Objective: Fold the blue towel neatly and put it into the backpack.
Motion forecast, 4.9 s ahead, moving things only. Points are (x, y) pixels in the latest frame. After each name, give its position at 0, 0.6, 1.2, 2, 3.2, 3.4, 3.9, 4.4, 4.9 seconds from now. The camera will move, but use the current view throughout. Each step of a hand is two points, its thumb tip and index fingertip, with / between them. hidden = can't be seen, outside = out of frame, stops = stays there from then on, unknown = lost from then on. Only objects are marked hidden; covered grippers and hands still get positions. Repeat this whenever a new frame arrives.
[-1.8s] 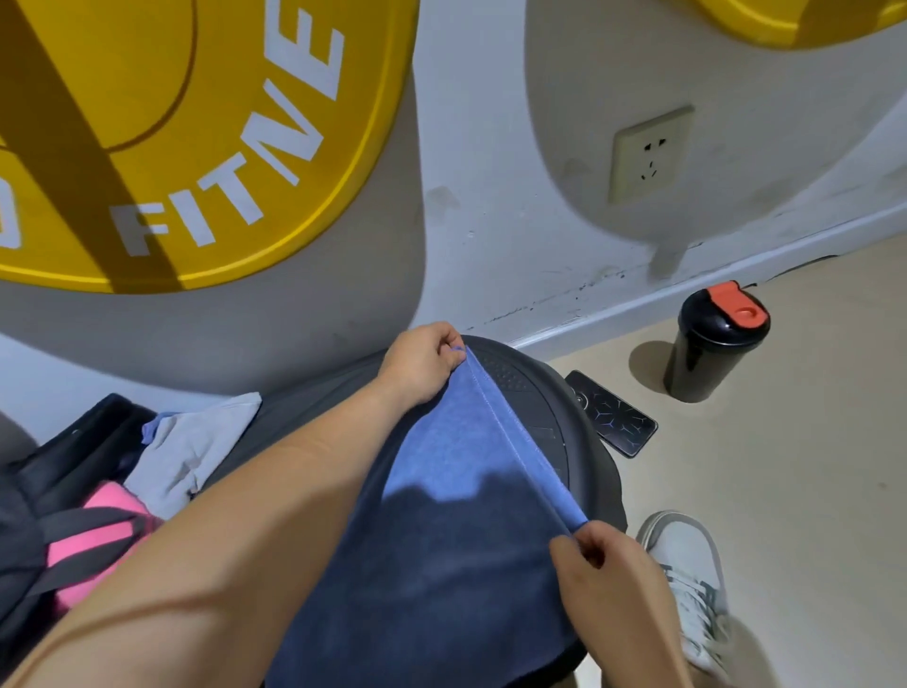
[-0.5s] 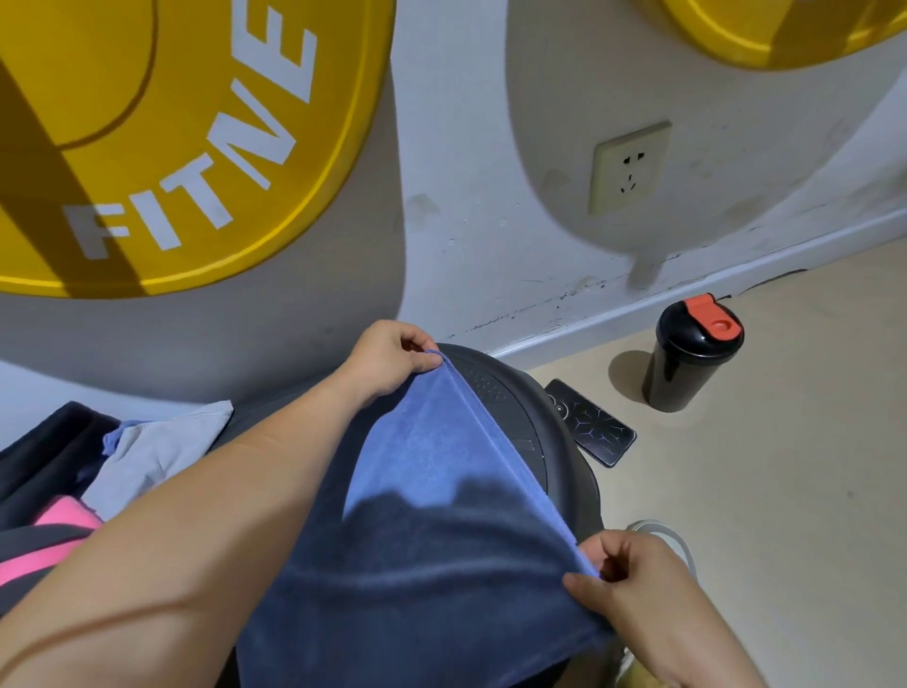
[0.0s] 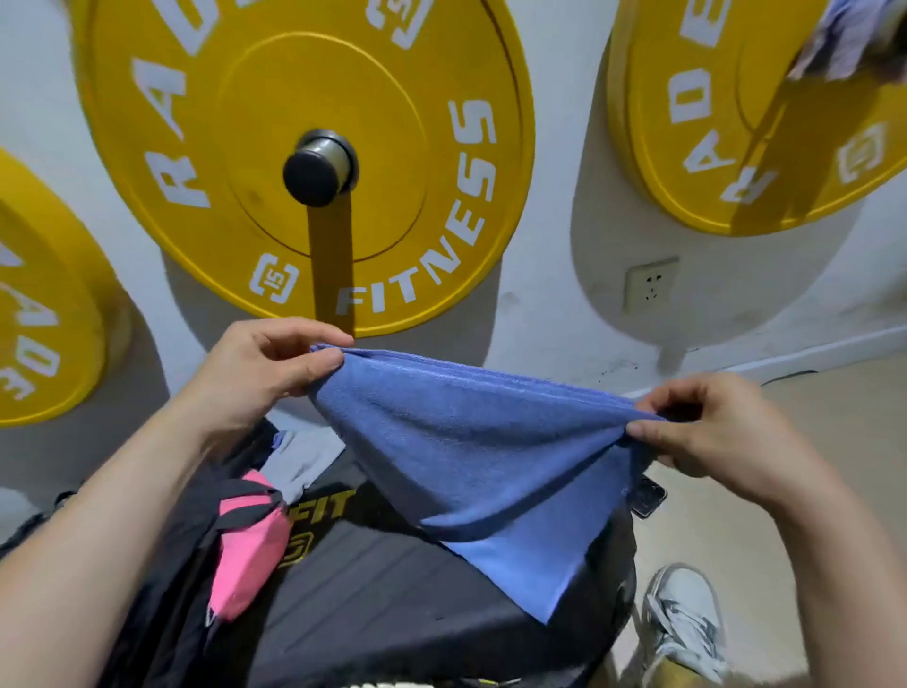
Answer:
blue towel: (482, 454) outside (446, 554) (445, 550) (432, 508) (429, 512) (433, 513) (442, 524) (441, 518)
left hand: (349, 351)/(356, 343) (97, 576)/(73, 606) (339, 484)/(331, 487) (356, 486)/(365, 466) (342, 620)/(337, 626) (338, 626)/(341, 636) (330, 625)/(322, 629) (338, 677)/(358, 623) (356, 680)/(385, 628)
right hand: (626, 431)/(631, 428) (654, 402)/(669, 415) (511, 426)/(510, 433) (514, 431)/(505, 436) (558, 557)/(572, 564) (560, 566)/(573, 576) (582, 572)/(582, 566) (556, 601)/(558, 566) (575, 583)/(548, 552)

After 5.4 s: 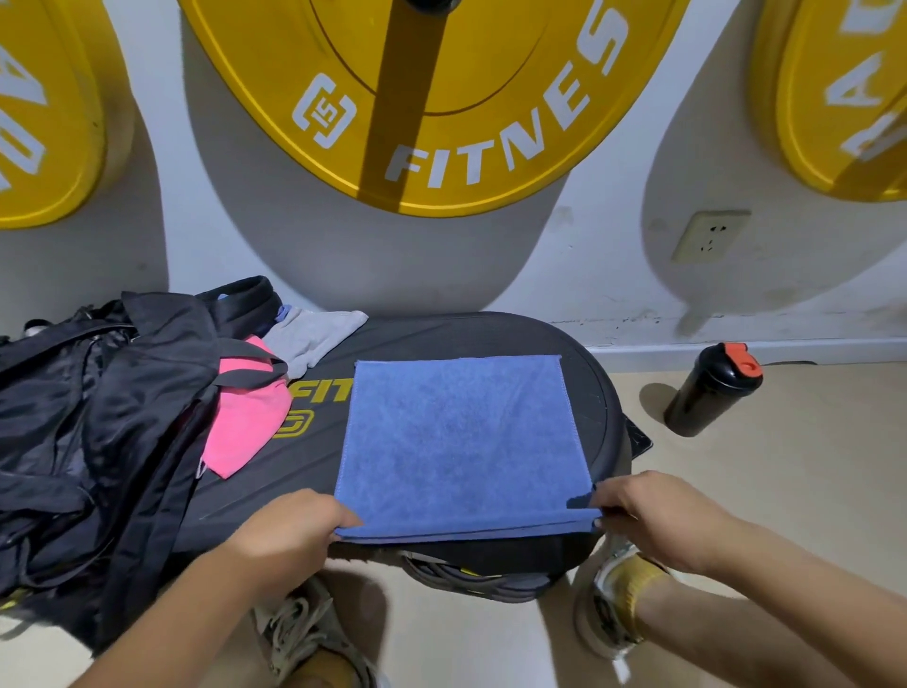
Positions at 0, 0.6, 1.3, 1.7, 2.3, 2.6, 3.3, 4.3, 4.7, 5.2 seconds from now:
blue towel: (462, 451) (458, 409) (459, 409) (458, 409) (459, 411) (458, 408) (461, 406) (448, 426) (448, 423) (439, 412)
left hand: (314, 527)/(329, 541) (362, 362)/(353, 393) (360, 367)/(364, 385) (375, 378)/(371, 360) (433, 415)/(421, 391) (385, 392)/(369, 393) (361, 462)/(376, 452) (429, 492)/(398, 466) (438, 536)/(434, 488) (413, 498)/(419, 471)
right hand: (596, 516)/(602, 519) (569, 354)/(565, 370) (549, 351)/(556, 363) (552, 352)/(562, 365) (464, 407)/(470, 400) (517, 386)/(525, 354) (565, 447)/(544, 432) (417, 358)/(419, 325) (419, 412)/(418, 382) (475, 510)/(449, 477)

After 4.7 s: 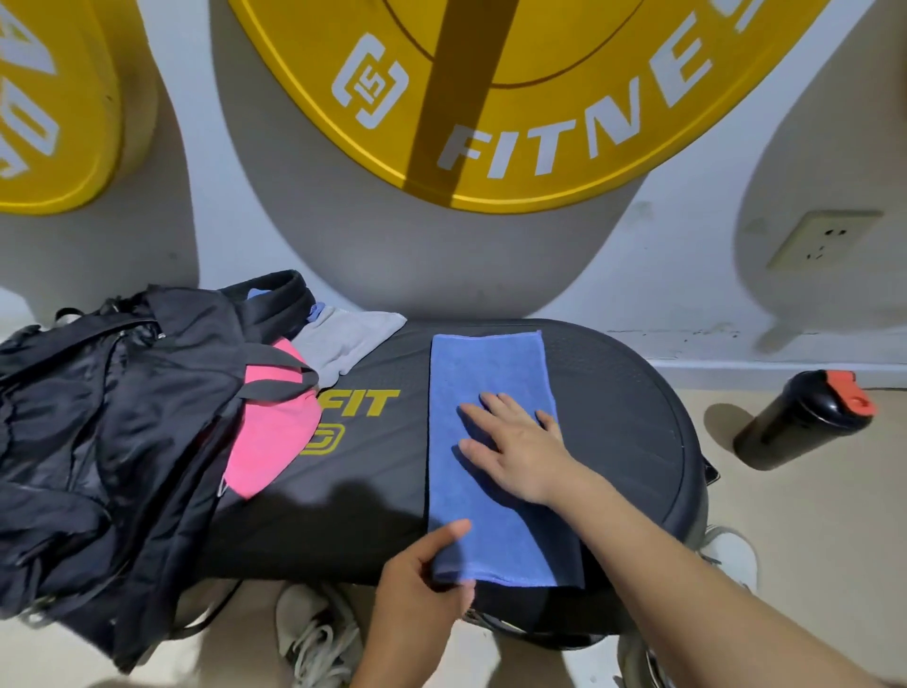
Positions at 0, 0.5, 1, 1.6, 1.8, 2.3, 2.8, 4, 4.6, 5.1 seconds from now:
blue towel: (496, 457) (488, 447) (500, 511) (496, 466) (490, 464) (485, 456) (501, 455) (486, 441) (504, 540) (506, 521)
left hand: (482, 597)/(479, 538) (456, 551)/(462, 514) (453, 631)/(448, 629) (459, 421)/(441, 432) (449, 423)/(436, 436) (445, 413)/(421, 410) (499, 460)/(480, 421) (469, 479)/(466, 466) (474, 537)/(451, 529) (507, 556)/(518, 522)
right hand: (462, 441)/(462, 403) (527, 570)/(498, 527) (574, 627)/(526, 609) (539, 400)/(538, 418) (528, 393)/(538, 408) (526, 391)/(529, 400) (535, 399)/(525, 369) (528, 488)/(507, 462) (539, 534)/(542, 537) (540, 504)/(559, 488)

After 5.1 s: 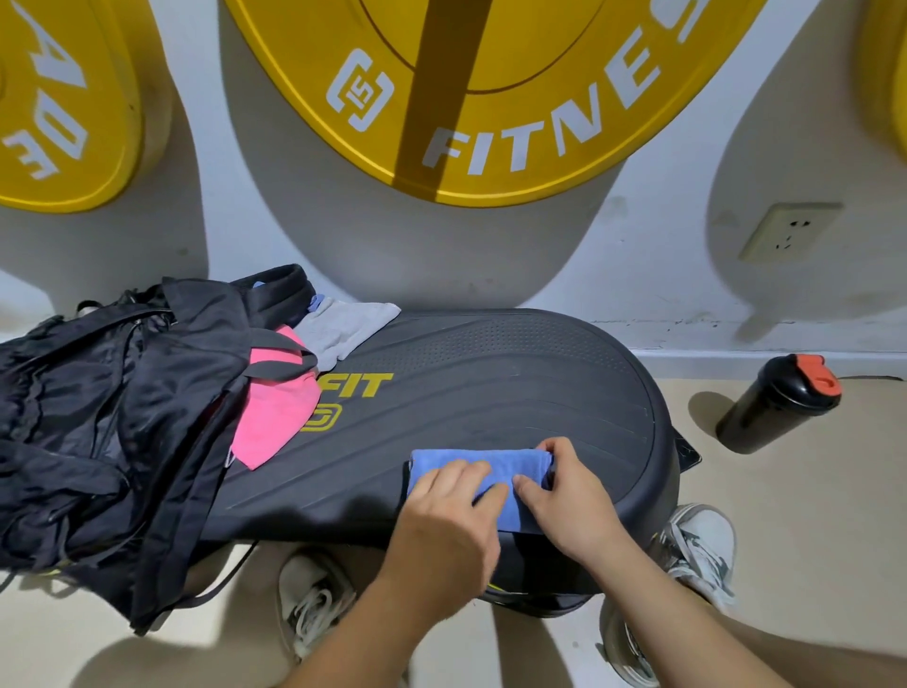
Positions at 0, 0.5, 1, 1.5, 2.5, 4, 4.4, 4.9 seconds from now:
blue towel: (485, 485) (493, 449) (488, 529) outside (67, 440) (69, 335) outside outside
black backpack: (113, 433) (113, 433) (113, 433) (113, 433) (113, 433) (186, 432) (160, 406) (149, 390)
left hand: (483, 514)/(495, 485) (483, 433)/(482, 426) (504, 423)/(481, 408) (440, 466)/(454, 477) outside outside outside outside
right hand: (516, 471)/(534, 457) (512, 457)/(562, 401) (492, 466)/(500, 365) outside/(457, 589) (43, 414)/(47, 406) (83, 318)/(103, 318) (10, 411)/(22, 390) outside

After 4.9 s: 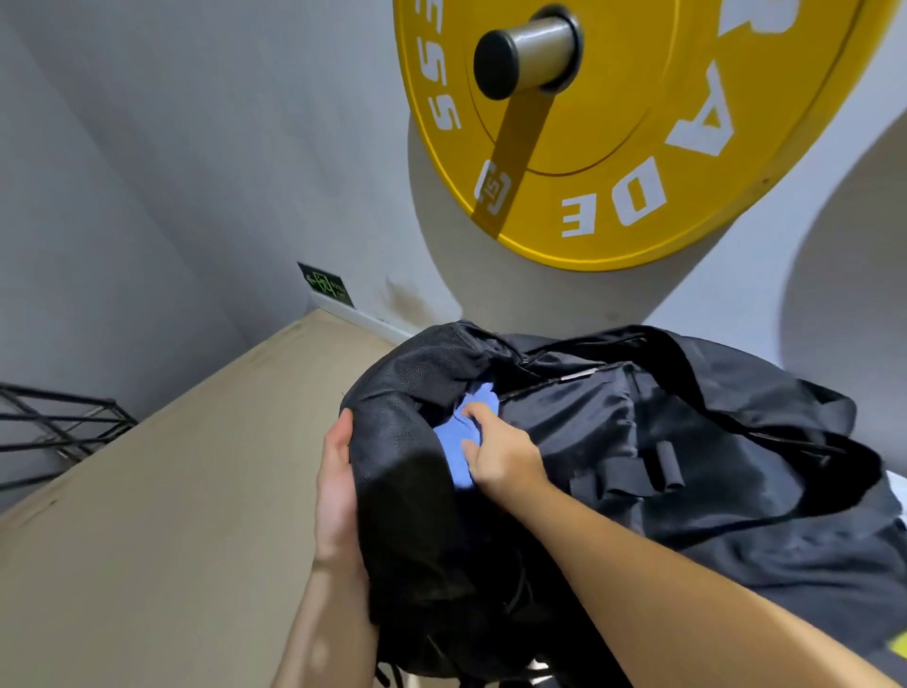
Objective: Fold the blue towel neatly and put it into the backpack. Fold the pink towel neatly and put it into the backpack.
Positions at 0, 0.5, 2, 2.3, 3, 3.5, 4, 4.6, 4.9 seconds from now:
black backpack: (595, 489) (611, 497) (590, 487) (566, 477) outside stops
pink towel: outside outside outside (796, 583) outside hidden hidden hidden hidden
left hand: (366, 408)/(411, 413) (388, 418)/(437, 433) (849, 595)/(849, 576) (639, 511)/(695, 490) (830, 578)/(815, 547) unknown
right hand: (469, 437)/(463, 409) (500, 478)/(466, 472) (838, 507)/(801, 468) (830, 552)/(848, 535) outside unknown

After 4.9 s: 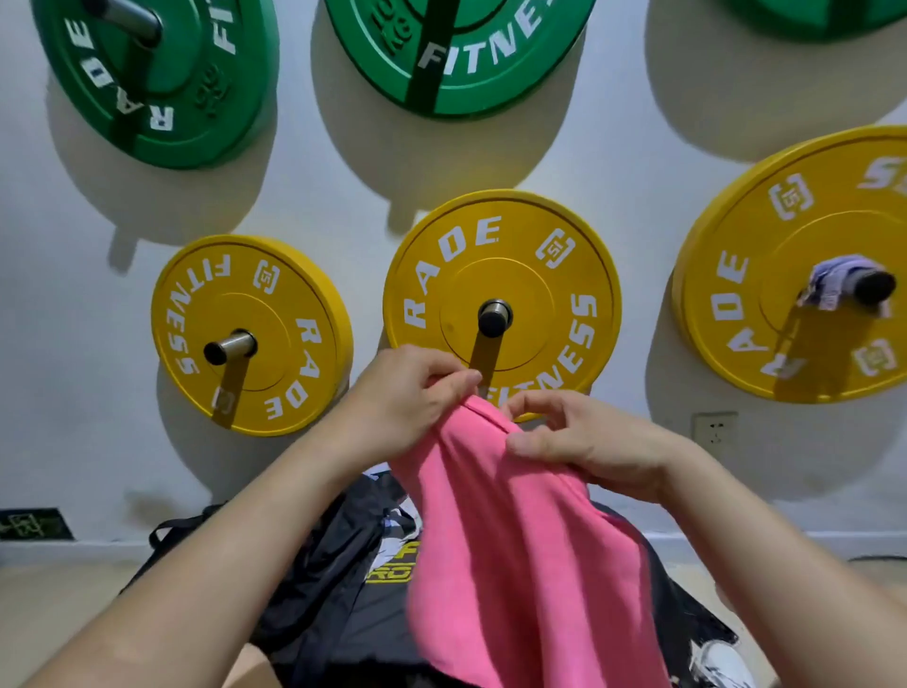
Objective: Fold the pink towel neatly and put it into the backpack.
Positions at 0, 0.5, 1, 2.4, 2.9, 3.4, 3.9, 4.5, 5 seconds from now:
pink towel: (524, 553) (459, 548) (513, 569) (529, 567) (539, 553) (554, 550) (531, 563) (520, 558) (492, 561)
left hand: (480, 371)/(477, 398) (422, 393)/(414, 425) (425, 479)/(408, 492) (499, 508)/(497, 513) (521, 497)/(525, 501) (594, 494)/(601, 484) (651, 618)/(641, 586) (448, 528)/(452, 520) (400, 562)/(395, 541)
right hand: (492, 442)/(493, 442) (608, 479)/(596, 493) (576, 478)/(573, 483) (616, 531)/(616, 524) (631, 513)/(628, 487) (635, 518)/(637, 518) (652, 552)/(653, 551) (505, 543)/(498, 518) (419, 558)/(407, 551)

